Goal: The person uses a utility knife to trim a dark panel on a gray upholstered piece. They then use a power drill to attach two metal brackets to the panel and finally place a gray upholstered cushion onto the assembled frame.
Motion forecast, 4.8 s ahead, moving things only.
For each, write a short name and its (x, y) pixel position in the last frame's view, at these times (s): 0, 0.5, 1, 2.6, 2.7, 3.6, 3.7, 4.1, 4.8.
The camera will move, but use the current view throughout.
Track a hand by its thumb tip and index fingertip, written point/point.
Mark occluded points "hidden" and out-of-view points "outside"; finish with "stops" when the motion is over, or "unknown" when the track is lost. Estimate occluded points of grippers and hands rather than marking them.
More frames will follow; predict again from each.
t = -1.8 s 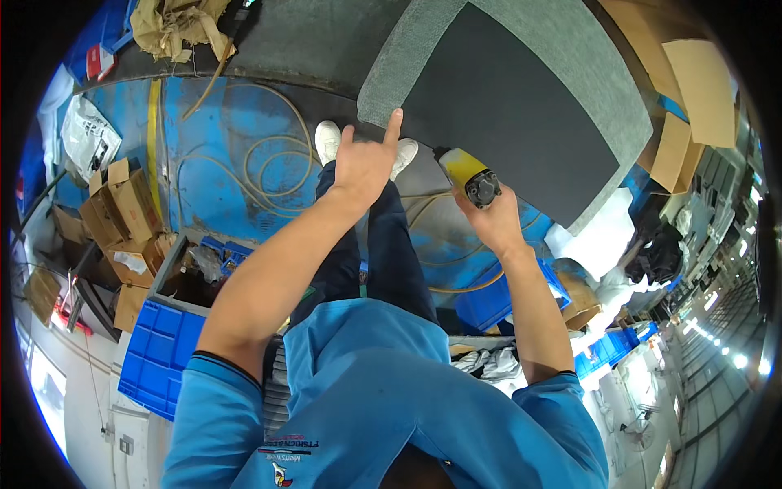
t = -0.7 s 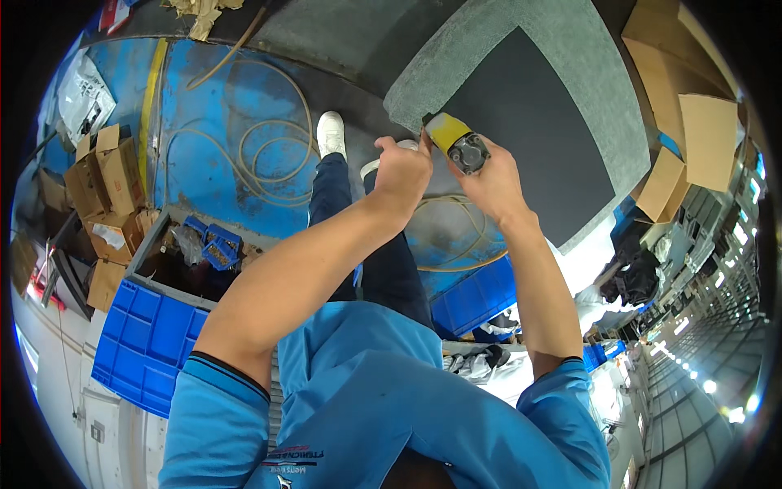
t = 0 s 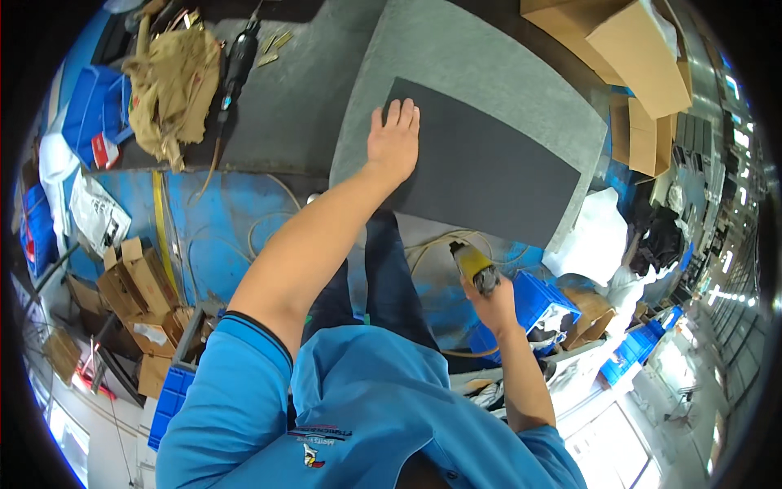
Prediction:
yellow pneumatic tool: (474, 267) (494, 232) (484, 194) (469, 131) (473, 133) (450, 112) (450, 112) (443, 107) (482, 128)
left hand: (405, 140)/(415, 107) (392, 143)/(399, 110) (391, 150)/(408, 116) (402, 151)/(412, 114) (404, 149)/(413, 112) (401, 145)/(414, 104) (402, 146)/(414, 104) (404, 144)/(414, 111) (402, 139)/(413, 97)
right hand: (465, 281)/(472, 273) (491, 250)/(496, 218) (485, 216)/(486, 177) (465, 153)/(460, 116) (469, 156)/(465, 119) (459, 132)/(449, 99) (458, 131)/(448, 98) (451, 127)/(442, 96) (477, 145)/(478, 121)

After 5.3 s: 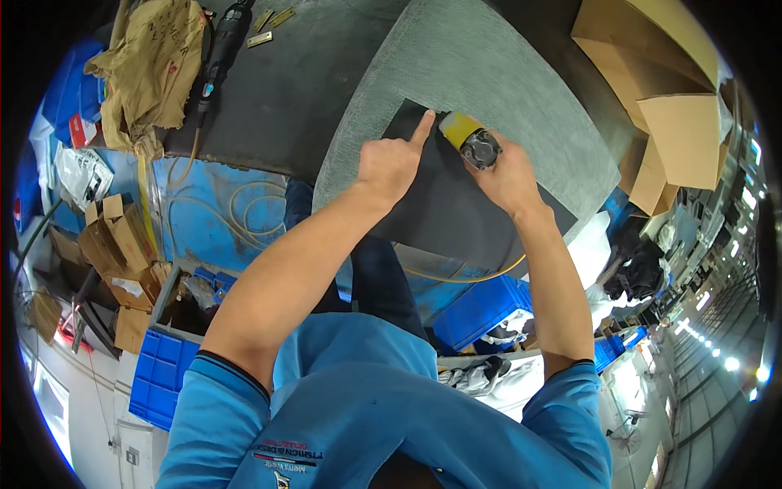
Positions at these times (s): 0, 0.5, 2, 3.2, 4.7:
yellow pneumatic tool: (468, 138) (468, 135) (499, 318) (565, 257) (558, 236)
left hand: (401, 157)/(424, 110) (402, 160)/(426, 115) (481, 220)/(506, 199) (518, 240)/(536, 214) (522, 242)/(530, 223)
right hand: (470, 160)/(470, 121) (471, 162)/(469, 119) (490, 329)/(497, 315) (566, 269)/(572, 246) (559, 246)/(562, 225)

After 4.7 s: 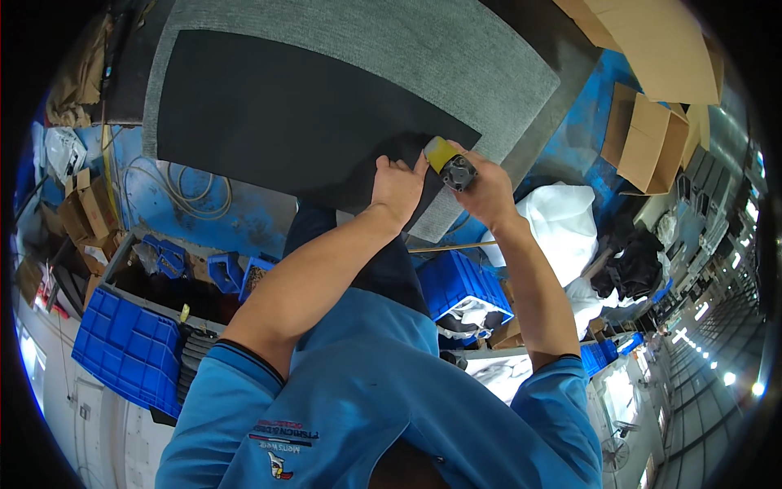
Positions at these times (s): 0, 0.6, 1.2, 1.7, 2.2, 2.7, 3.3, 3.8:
yellow pneumatic tool: (448, 163) (482, 179) (469, 152) (463, 145) (500, 166) (475, 146) (480, 142) (468, 137)
left hand: (406, 181)/(419, 155) (413, 165)/(435, 123) (412, 166)/(437, 123) (416, 168)/(432, 134) (416, 157)/(440, 116) (419, 155)/(444, 116) (420, 156)/(444, 118) (420, 157)/(439, 122)
right hand: (455, 179)/(452, 144) (476, 200)/(483, 165) (478, 169)/(470, 133) (467, 163)/(462, 126) (489, 187)/(496, 152) (486, 165)/(479, 122) (485, 161)/(478, 121) (476, 154)/(471, 116)

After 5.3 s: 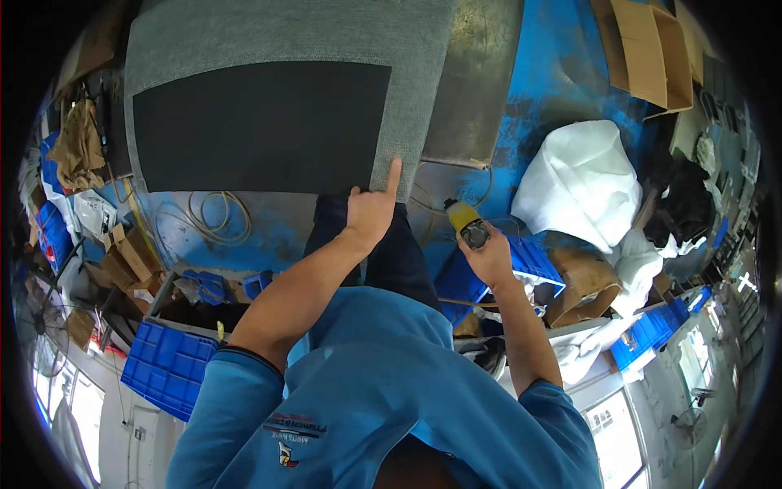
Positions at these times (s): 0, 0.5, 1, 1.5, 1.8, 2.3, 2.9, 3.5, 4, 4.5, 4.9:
yellow pneumatic tool: (467, 222) (467, 222) (459, 218) (431, 165) (430, 163) (422, 160) (468, 173) (467, 171) (472, 146) (447, 108) (445, 103)
left hand: (381, 201)/(393, 158) (378, 194)/(392, 151) (383, 191)/(394, 147) (385, 191)/(397, 146) (387, 192)/(399, 148) (394, 191)/(402, 153) (397, 150)/(407, 105) (397, 147)/(406, 99) (396, 144)/(408, 97) (399, 146)/(409, 98) (405, 147)/(411, 104)
right hand: (462, 242)/(470, 209) (462, 240)/(471, 209) (454, 236)/(462, 204) (441, 180)/(429, 145) (444, 177)/(426, 143) (434, 177)/(418, 143) (465, 196)/(465, 157) (466, 195)/(469, 155) (470, 171)/(470, 129) (454, 130)/(440, 93) (449, 124)/(443, 99)

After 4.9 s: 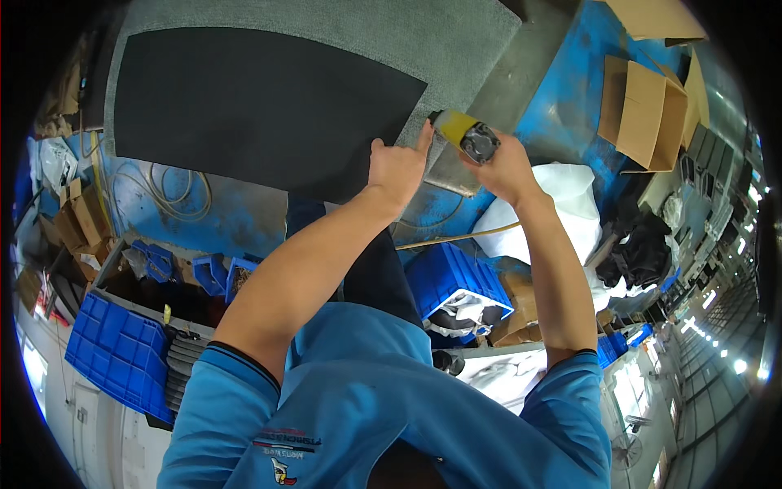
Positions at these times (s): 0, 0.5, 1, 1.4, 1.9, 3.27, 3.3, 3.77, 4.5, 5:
yellow pneumatic tool: (466, 134) (487, 161) (438, 267) (432, 249) (421, 223) (443, 230) (444, 230) (442, 213) (441, 205) (428, 200)
left hand: (407, 165)/(425, 123) (387, 200)/(409, 170) (366, 222)/(394, 198) (368, 224)/(391, 196) (377, 224)/(396, 196) (383, 215)/(403, 180) stops
right hand: (465, 157)/(464, 129) (472, 185)/(479, 160) (426, 280)/(436, 260) (434, 265)/(441, 232) (429, 240)/(424, 206) (439, 250)/(446, 219) (438, 251)/(445, 219) (439, 234)/(443, 198) (437, 227)/(433, 191) (430, 220)/(429, 187)

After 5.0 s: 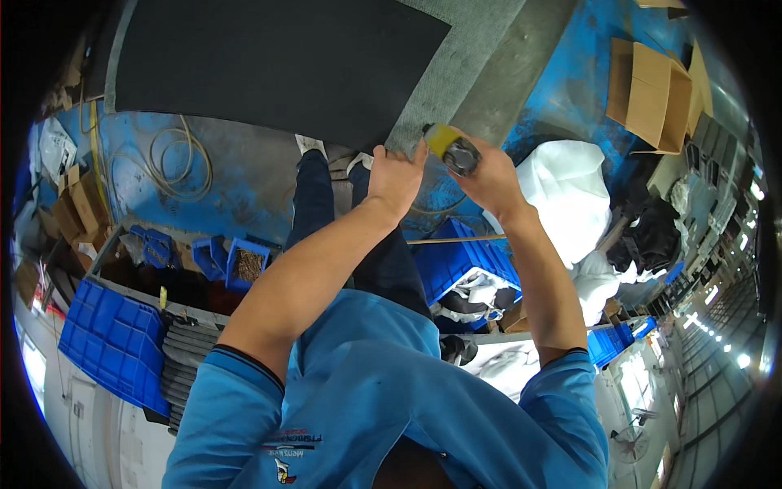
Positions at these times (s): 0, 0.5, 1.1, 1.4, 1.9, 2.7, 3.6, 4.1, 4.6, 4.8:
yellow pneumatic tool: (451, 148) (463, 198) (398, 163) (402, 152) (396, 158) stops
left hand: (406, 170)/(421, 138) (464, 294)/(460, 304) (298, 170)/(304, 166) (175, 262)/(181, 259) (124, 200)/(129, 208) (113, 60)/(106, 62) (72, 159)/(89, 128) (87, 170)/(93, 166) (90, 148)/(98, 147) (90, 142)/(98, 142)
right hand: (456, 167)/(454, 130) (456, 240)/(475, 213) (437, 252)/(432, 249) (411, 220)/(410, 224) (382, 236)/(375, 239) (301, 294)/(313, 289) unknown

